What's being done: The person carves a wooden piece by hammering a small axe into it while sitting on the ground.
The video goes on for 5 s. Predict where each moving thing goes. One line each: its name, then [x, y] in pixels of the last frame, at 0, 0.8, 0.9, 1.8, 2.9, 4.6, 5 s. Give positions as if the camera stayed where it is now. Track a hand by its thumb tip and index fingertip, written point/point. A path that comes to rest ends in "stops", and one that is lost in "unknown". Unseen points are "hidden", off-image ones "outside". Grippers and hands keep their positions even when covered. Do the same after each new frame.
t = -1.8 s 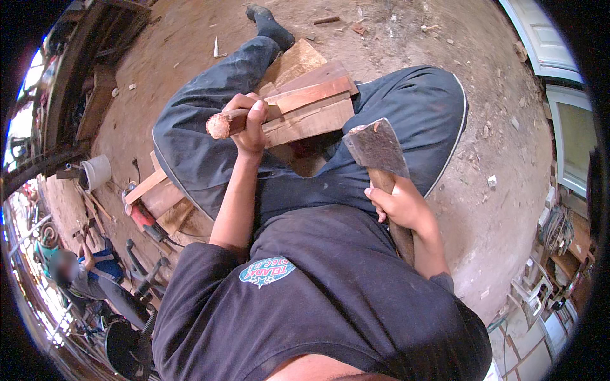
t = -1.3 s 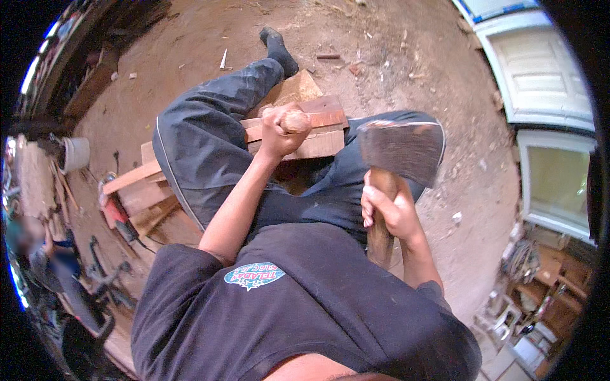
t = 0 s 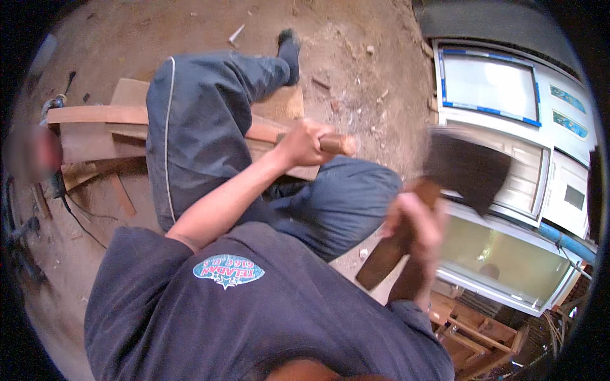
small axe with wooden handle: [419, 198] [412, 198] [476, 225] [478, 245] [332, 228] stops
chisel with wooden handle: [316, 142] [319, 142] [318, 141] [318, 142] [294, 179] [288, 126] [291, 115]
left hand: [337, 152]/[333, 142] [336, 153]/[332, 143] [337, 155]/[332, 144] [337, 154]/[332, 143] [319, 166]/[308, 169] [306, 125]/[295, 128] [308, 117]/[299, 122]
right hand: [410, 199]/[404, 208] [396, 202]/[396, 209] [456, 209]/[451, 211] [457, 220]/[442, 222] [323, 226]/[321, 235] [324, 224]/[324, 231] [323, 225]/[322, 228]

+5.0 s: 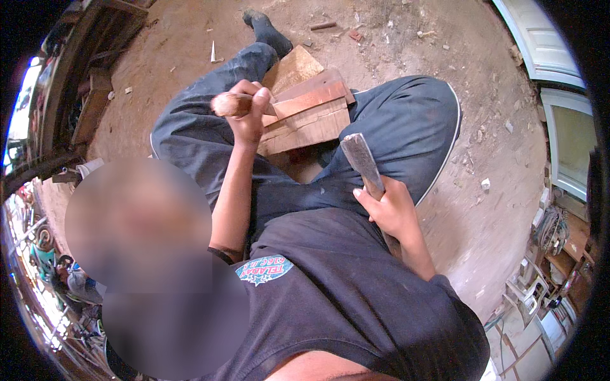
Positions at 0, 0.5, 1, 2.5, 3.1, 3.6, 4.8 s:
small axe with wooden handle: [375, 188] [379, 137] [532, 164] [381, 123] [345, 141] [316, 132] [344, 36]
chisel with wooden handle: [244, 105] [278, 85] [292, 87] [297, 89] [296, 93] [296, 93] [297, 76]
left hand: [264, 90]/[259, 103] [301, 86]/[296, 75] [312, 83]/[304, 70] [317, 86]/[305, 79] [320, 91]/[304, 84] [318, 95]/[302, 91] [315, 65]/[307, 63]
right hand: [360, 189]/[368, 190] [347, 152]/[339, 112] unknown

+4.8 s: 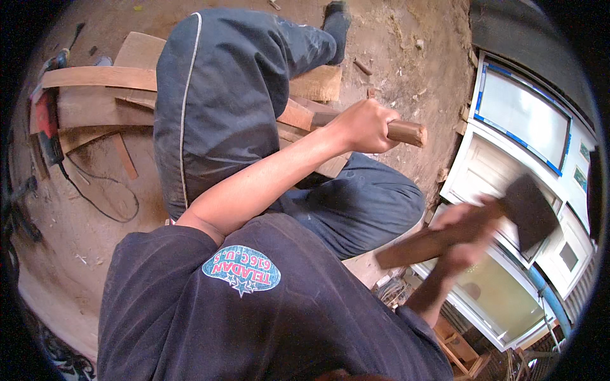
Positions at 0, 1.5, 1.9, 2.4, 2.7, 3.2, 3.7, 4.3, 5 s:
small axe with wooden handle: [477, 225] [460, 216] [424, 210] [354, 243] stops
chisel with wooden handle: [372, 127] [370, 129] [369, 134] [341, 171] [324, 214] [310, 171] [326, 148] [325, 146] [324, 136]
left hand: [394, 140]/[388, 130] [391, 148]/[387, 136] [389, 145]/[384, 135] [348, 189]/[352, 182] [333, 222]/[330, 217] [331, 172]/[313, 167] [348, 148]/[329, 140] [346, 144]/[332, 143] [347, 136]/[330, 136]
right hand: [489, 217]/[468, 189] [485, 217]/[459, 205] [443, 205]/[414, 207] [362, 242]/[344, 244] [360, 240]/[341, 239] [352, 240]/[342, 240] stops

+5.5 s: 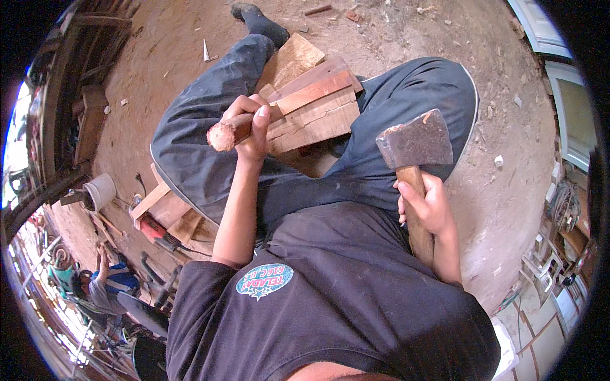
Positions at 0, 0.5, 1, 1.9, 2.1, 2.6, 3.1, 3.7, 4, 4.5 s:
small axe with wooden handle: [411, 181] [410, 179] [362, 132] hidden [365, 150] [439, 212] [438, 174] [430, 183] stops
chisel with wooden handle: [241, 127] [269, 110] [294, 94] [296, 97] [304, 97] [304, 94] [300, 98] [330, 178] [232, 139] [226, 115]
left hand: [266, 107]/[257, 118] [291, 94]/[282, 109] [322, 89]/[307, 84] [323, 90]/[309, 88] [327, 90]/[314, 88] [327, 91]/[313, 88] [329, 95]/[311, 91] [353, 171]/[337, 173] [250, 125]/[251, 132] [231, 97]/[240, 108]
right hand: [401, 184]/[401, 190] [399, 189]/[399, 181] [350, 150]/[349, 128] unknown

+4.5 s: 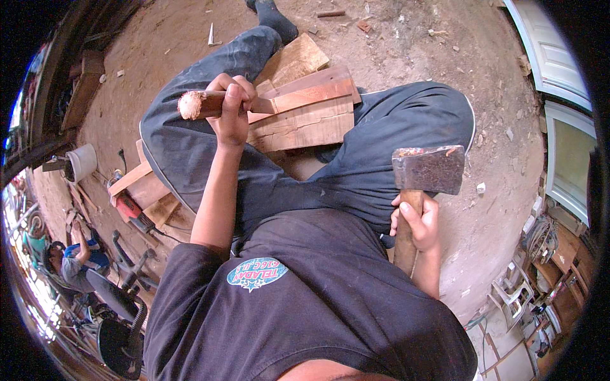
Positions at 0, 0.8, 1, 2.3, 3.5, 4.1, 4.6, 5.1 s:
small axe with wooden handle: [411, 202] [411, 201] [410, 201] [433, 160] [420, 168] [376, 160] [406, 191] [402, 191]
chisel with wooden handle: [224, 104] [235, 100] [241, 103] [291, 84] [295, 84] [294, 89] [258, 109] [195, 120]
left hand: [232, 86]/[239, 99] [249, 84]/[251, 96] [263, 87]/[259, 98] [317, 84]/[309, 74] [317, 77]/[310, 67] [318, 82]/[310, 77] [285, 95]/[274, 109] [208, 94]/[206, 104]
right hand: [404, 204]/[397, 202] [404, 203]/[397, 203] [404, 202]/[397, 202] [417, 171]/[423, 107] [396, 149]/[408, 114] [353, 160]/[370, 150] [401, 189]/[398, 193] [398, 190]/[392, 192]

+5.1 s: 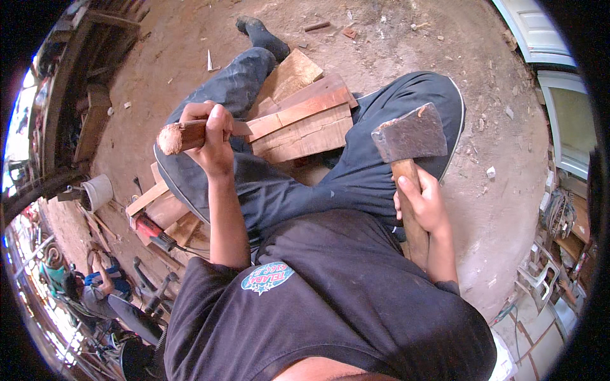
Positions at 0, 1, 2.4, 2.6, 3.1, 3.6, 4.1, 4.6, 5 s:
small axe with wooden handle: [406, 177] [405, 180] hidden [412, 185] [413, 189] [402, 197] [399, 200] stops
chisel with wooden handle: [205, 132] [229, 125] [226, 127] [228, 124] [228, 129] [204, 141] [306, 110] [303, 94] hidden
long curved wooden strip: [255, 128] [255, 128] [255, 128] [255, 128] [255, 128] [255, 128] [266, 122] [265, 116] [271, 105]
left hand: [213, 109]/[213, 118] [178, 94]/[195, 94] [188, 101]/[196, 99] [200, 95]/[200, 93] [202, 100]/[202, 95] [175, 100]/[187, 85] [331, 98]/[307, 92] [346, 84]/[320, 75] [342, 71]/[317, 68]

